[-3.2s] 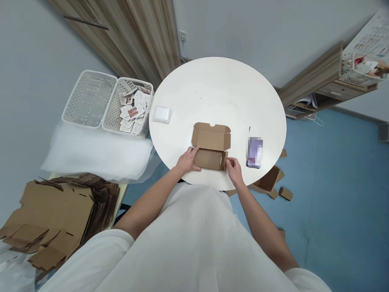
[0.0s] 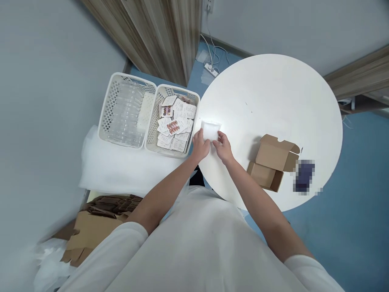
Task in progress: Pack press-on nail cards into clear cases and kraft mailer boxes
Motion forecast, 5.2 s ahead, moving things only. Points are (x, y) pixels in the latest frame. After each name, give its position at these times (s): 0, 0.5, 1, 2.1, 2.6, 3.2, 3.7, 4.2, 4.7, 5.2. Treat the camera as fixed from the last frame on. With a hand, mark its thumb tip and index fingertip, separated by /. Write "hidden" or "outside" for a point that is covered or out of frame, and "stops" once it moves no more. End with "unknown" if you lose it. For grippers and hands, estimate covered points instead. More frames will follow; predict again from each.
kraft mailer box: (270, 165) (270, 165) (270, 165) (270, 165) (270, 165) (267, 167) (274, 171) (271, 182) (262, 183) (259, 180)
white foam-wrapped packet: (210, 131) (224, 147) (271, 173) (263, 177) (258, 175) (258, 175) (258, 175) (258, 175) hidden hidden
left hand: (207, 140)/(203, 129) (216, 150)/(216, 142) (267, 180)/(265, 169) (256, 185)/(258, 172) (251, 183)/(250, 173) (256, 152)/(250, 152) (260, 154)/(258, 152) (253, 166)/(257, 166) (256, 191)/(250, 177) (251, 194)/(249, 181)
right hand: (214, 141)/(218, 131) (230, 155)/(232, 147) (277, 185)/(278, 175) (271, 188)/(272, 177) (270, 190)/(272, 179) (304, 163)/(286, 159) (314, 166)/(289, 160) (311, 182)/(287, 175) (271, 196)/(271, 184) (264, 195)/(266, 183)

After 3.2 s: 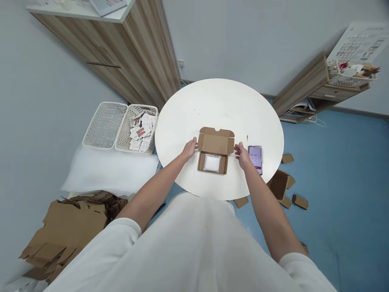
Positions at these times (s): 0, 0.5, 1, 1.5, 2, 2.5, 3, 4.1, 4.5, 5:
kraft mailer box: (215, 152) (215, 152) (213, 161) (211, 166) stops
left hand: (195, 137)/(198, 142) (194, 136)/(203, 140) (191, 147)/(203, 151) (201, 171)/(201, 163) (203, 178)/(202, 168) (198, 183)/(197, 164) (199, 165)/(200, 160) (201, 162)/(200, 156) (198, 160)/(201, 160) (197, 164)/(199, 158)
right hand: (241, 143)/(234, 146) (241, 141)/(228, 143) (242, 154)/(229, 155) (219, 176)/(222, 168) (217, 179)/(221, 170) (216, 186)/(220, 173) (226, 167)/(225, 162) (227, 163)/(226, 172) (227, 167)/(226, 162) (226, 170)/(225, 165)

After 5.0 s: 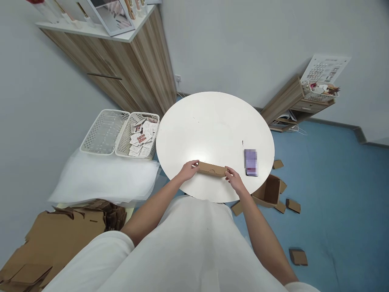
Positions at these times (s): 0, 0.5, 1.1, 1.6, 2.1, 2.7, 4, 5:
kraft mailer box: (211, 170) (208, 174) (204, 183) (205, 183) (214, 186) (298, 213) hidden hidden
left hand: (199, 167)/(200, 162) (201, 175)/(198, 167) (196, 186)/(192, 170) (195, 183)/(195, 171) (205, 183)/(203, 173) (294, 212)/(287, 198) (162, 188)/(162, 183) (131, 176)/(132, 170)
right hand: (226, 172)/(225, 167) (222, 178)/(222, 171) (213, 192)/(220, 184) (213, 193)/(219, 182) (221, 193)/(227, 182) (304, 226)/(307, 226) (186, 179)/(187, 178) (144, 163)/(148, 160)

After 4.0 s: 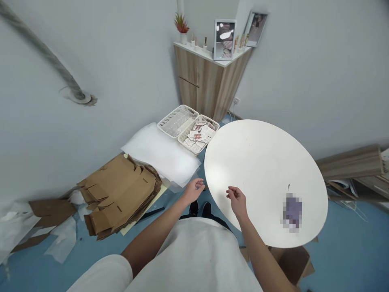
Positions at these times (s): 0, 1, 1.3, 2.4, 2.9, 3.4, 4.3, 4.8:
card of reddish press-on nails: (198, 136) (198, 136) (198, 136) (196, 139) (197, 140) (203, 165) (232, 182) (218, 168)
left hand: (204, 186)/(204, 181) (187, 162)/(187, 158) (192, 149)/(190, 146) (195, 142)/(196, 140) (193, 141)/(192, 138) (196, 166)/(197, 164) (227, 177)/(228, 176) (214, 170)/(215, 164)
right hand: (230, 190)/(228, 189) (200, 157)/(201, 156) (202, 146)/(203, 145) (197, 143)/(198, 138) (199, 144)/(201, 138) (206, 172)/(210, 164) (240, 184)/(241, 185) (220, 173)/(224, 166)

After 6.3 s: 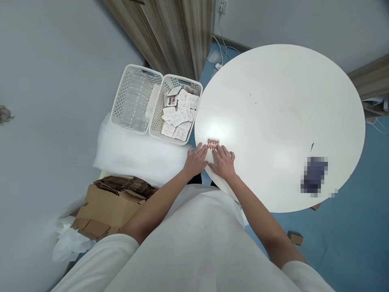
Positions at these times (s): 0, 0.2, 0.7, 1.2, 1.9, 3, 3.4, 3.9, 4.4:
card of reddish press-on nails: (213, 144) (210, 142) (209, 138) stops
clear plastic case: hidden hidden hidden hidden hidden hidden (143, 125) (138, 124) (155, 162)
left hand: (207, 161)/(209, 149) (204, 157)/(207, 146) (204, 155)/(205, 142) unknown
right hand: (210, 163)/(213, 151) (207, 160)/(210, 148) (208, 156)/(210, 147) (208, 157)/(210, 148) (215, 168)/(214, 157) (148, 126)/(142, 118) (147, 124)/(147, 120) (139, 123)/(139, 120) (159, 166)/(159, 157)

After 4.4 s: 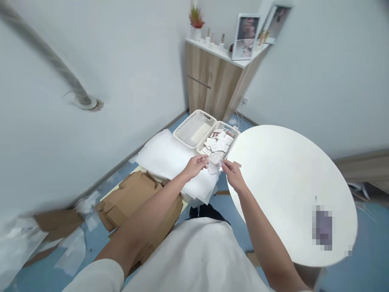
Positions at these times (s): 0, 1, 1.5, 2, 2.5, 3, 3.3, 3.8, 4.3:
clear plastic case: (214, 163) (304, 218) (317, 220) (312, 218) (311, 221) (312, 224) (312, 223) (310, 221) (307, 216)
left hand: (208, 160)/(208, 157) (302, 224)/(298, 215) (317, 218)/(308, 213) (308, 214)/(297, 201) (305, 232)/(306, 208) (310, 237)/(307, 208) (309, 235)/(307, 210) (307, 233)/(305, 208) (302, 222)/(292, 203)
right hand: (222, 164)/(217, 161) (309, 226)/(306, 223) (319, 231)/(319, 225) (325, 233)/(322, 229) (322, 238)/(322, 225) (316, 239)/(319, 225) (316, 240)/(319, 225) (315, 237)/(316, 223) (319, 230)/(316, 218)

